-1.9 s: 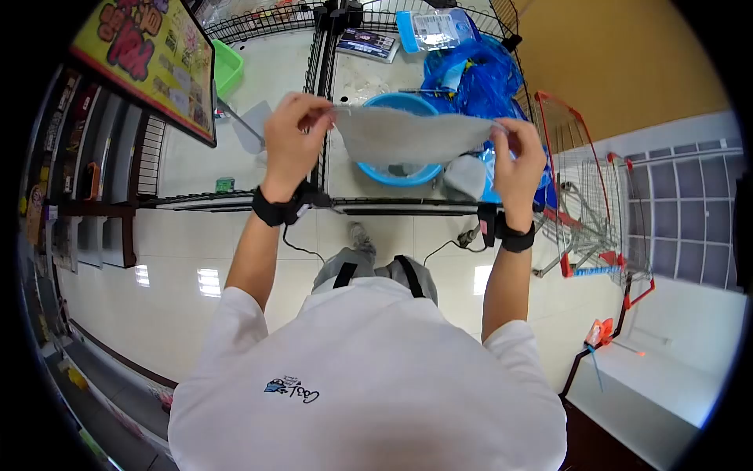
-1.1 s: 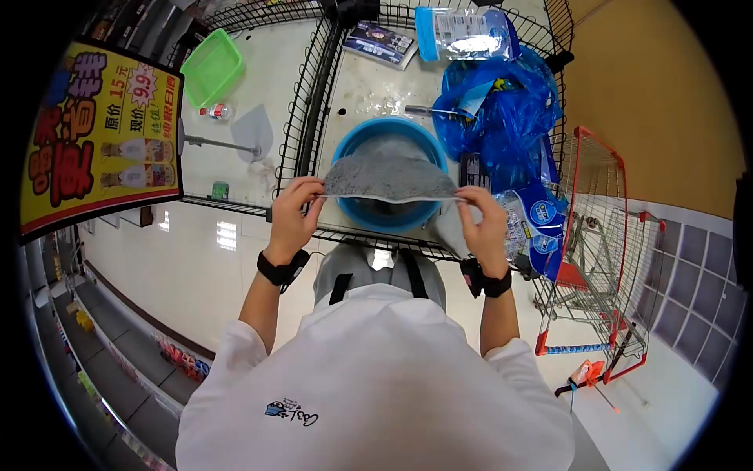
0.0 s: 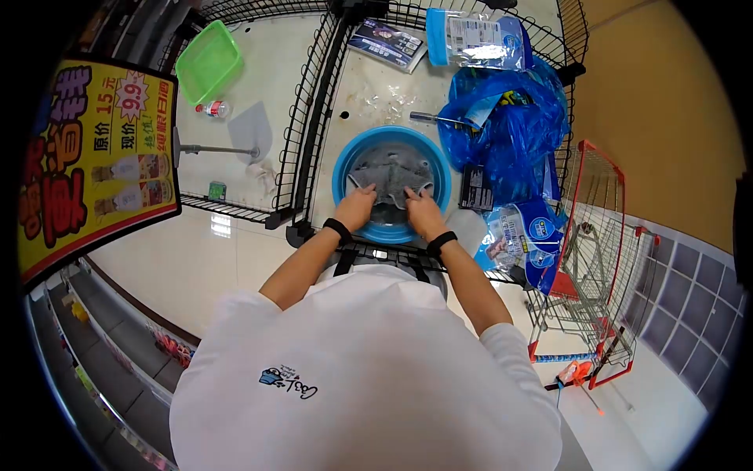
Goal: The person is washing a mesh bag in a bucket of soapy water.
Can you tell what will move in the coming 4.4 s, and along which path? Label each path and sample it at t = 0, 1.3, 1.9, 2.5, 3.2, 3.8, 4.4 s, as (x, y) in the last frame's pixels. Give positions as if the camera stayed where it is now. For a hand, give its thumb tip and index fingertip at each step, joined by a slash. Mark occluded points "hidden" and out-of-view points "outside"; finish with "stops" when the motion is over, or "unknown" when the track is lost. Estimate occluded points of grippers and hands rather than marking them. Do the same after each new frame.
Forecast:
left hand: (369, 197)/(372, 193) (359, 213)/(360, 209) (375, 207)/(378, 200) (380, 196)/(380, 194) (375, 199)/(380, 192) (370, 198)/(376, 187) (368, 197)/(368, 192)
right hand: (410, 203)/(411, 202) (418, 218)/(419, 212) (406, 206)/(407, 205) (397, 195)/(396, 192) (397, 200)/(395, 194) (397, 192)/(397, 191) (401, 203)/(401, 203)

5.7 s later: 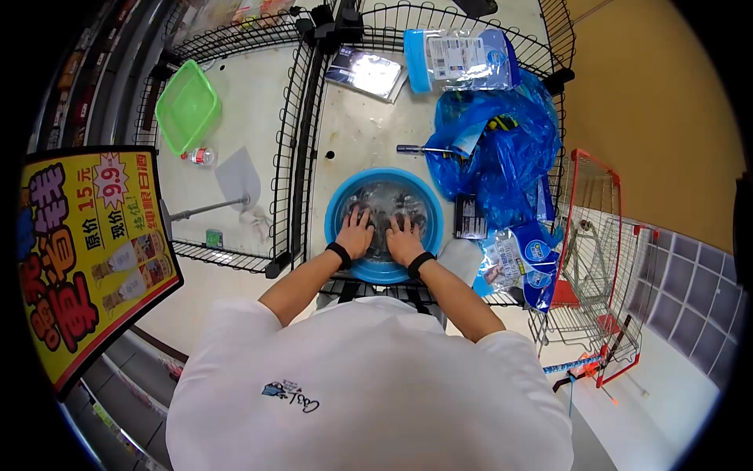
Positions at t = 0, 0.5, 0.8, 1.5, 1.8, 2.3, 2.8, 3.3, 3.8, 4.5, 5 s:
gray mesh bag: (381, 220) (383, 216) (383, 226) (383, 257) (378, 267) (382, 277) (383, 225) (383, 222) stops
left hand: (368, 234)/(369, 226) (368, 229)/(368, 219) (354, 247)/(358, 238) (326, 250)/(322, 247) (316, 258)/(313, 254) (311, 265)/(308, 263) (355, 248)/(363, 237) (367, 236)/(366, 232) (368, 240)/(371, 234) (367, 226)/(366, 219) (371, 231)/(374, 222)
right hand: (390, 236)/(392, 229) (395, 229)/(394, 222) (410, 240)/(408, 236) (444, 250)/(445, 247) (450, 255)/(450, 251) (465, 267)/(464, 264) (410, 244)/(405, 236) (394, 235)/(393, 231) (392, 240)/(391, 232) (397, 227)/(396, 218) (388, 231)/(387, 223)

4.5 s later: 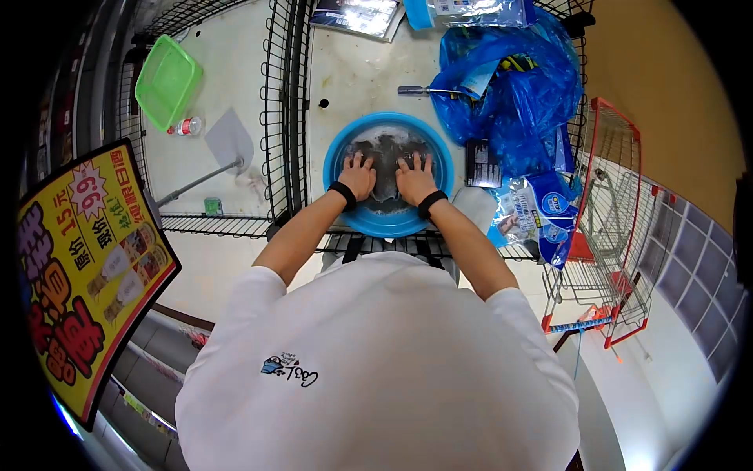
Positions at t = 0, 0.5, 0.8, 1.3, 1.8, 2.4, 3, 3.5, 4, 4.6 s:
gray mesh bag: (387, 171) (387, 168) (386, 169) (389, 169) (389, 167) (387, 179) (381, 202) (379, 228) (381, 204) (389, 176)
left hand: (370, 177)/(369, 168) (375, 182)/(378, 171) (372, 178)/(374, 167) (374, 171)/(374, 160) (375, 198)/(378, 190) (358, 198)/(363, 191) (319, 189)/(317, 185) (311, 217)/(307, 215) (333, 206)/(329, 199) (369, 210)/(379, 195)
right hand: (403, 176)/(401, 167) (393, 182)/(392, 173) (393, 173)/(394, 165) (403, 176)/(406, 166) (399, 193)/(399, 189) (412, 203)/(410, 198) (447, 193)/(448, 191) (452, 222)/(453, 217) (436, 196)/(436, 192) (408, 200)/(408, 197)

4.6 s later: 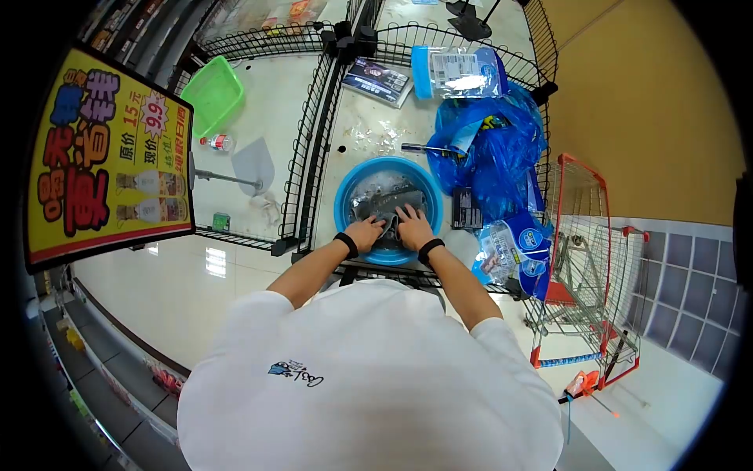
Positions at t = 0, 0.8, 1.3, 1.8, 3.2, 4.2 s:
left hand: (370, 237)/(378, 227) (371, 224)/(378, 218) (371, 235)/(373, 234) (372, 222)/(373, 219) (347, 205)/(348, 202) (330, 197)/(330, 193)
right hand: (404, 231)/(404, 230) (396, 223)/(396, 221) (400, 233)/(398, 230) (395, 223)/(396, 223) (430, 212)/(428, 210) (462, 205)/(461, 198)

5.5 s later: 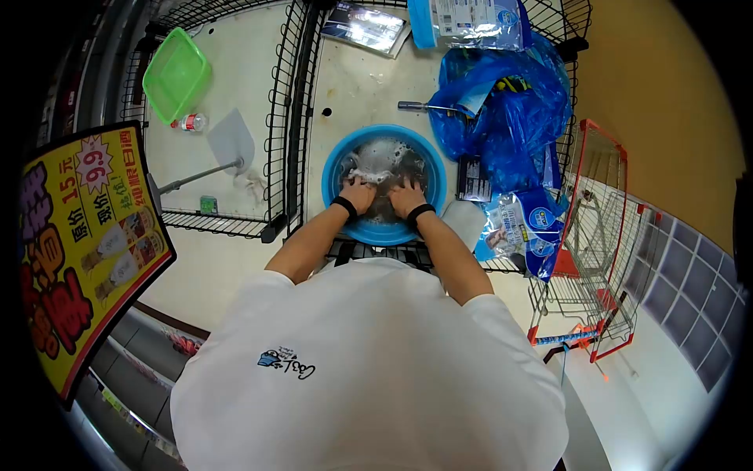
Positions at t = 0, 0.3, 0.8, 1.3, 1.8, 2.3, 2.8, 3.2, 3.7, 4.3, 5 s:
gray mesh bag: (382, 184) (383, 179) (383, 181) (384, 182) (384, 183) (383, 183) (383, 181) (384, 187) (386, 189) (381, 210) (378, 238)
left hand: (368, 197)/(368, 191) (374, 189)/(370, 182) (365, 196)/(372, 183) (367, 212)/(373, 201) (367, 190)/(367, 181) (370, 220)/(372, 211) (366, 190)/(368, 181) (371, 194)/(370, 187) (363, 178)/(359, 181) (329, 193)/(326, 189) (306, 214)/(300, 213)
right hand: (396, 202)/(391, 192) (394, 187)/(394, 182) (396, 191)/(396, 182) (393, 210)/(391, 204) (399, 192)/(399, 185) (395, 215)/(389, 204) (398, 189)/(396, 184) (400, 193)/(400, 190) (412, 191)/(414, 189) (435, 209)/(437, 203) (458, 230)/(459, 223)

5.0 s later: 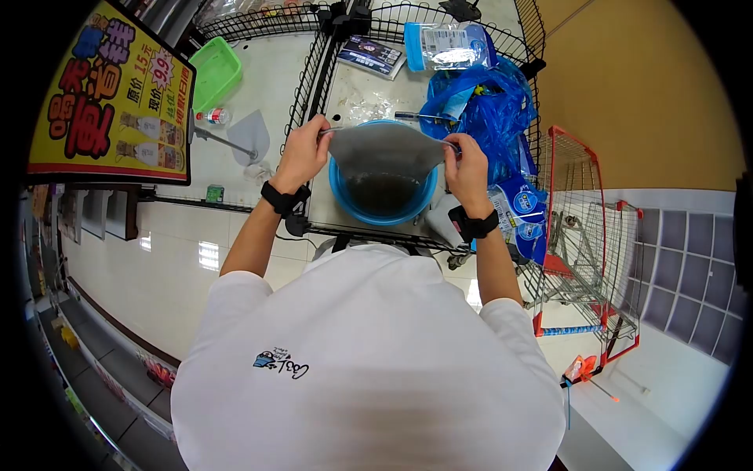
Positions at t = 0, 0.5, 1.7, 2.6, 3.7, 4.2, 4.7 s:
gray mesh bag: (386, 150) (387, 158) (381, 175) stops
left hand: (330, 129)/(326, 127) (351, 157)/(351, 154) (368, 181)/(366, 182) (371, 198)/(373, 195) (365, 175)/(362, 173) (360, 183)/(363, 180) (349, 173)/(353, 168)
right hand: (449, 144)/(449, 138) (425, 158)/(425, 153) (392, 182)/(392, 182) (384, 198)/(385, 196) (399, 180)/(399, 177) (398, 188)/(396, 185) (410, 185)/(412, 184)

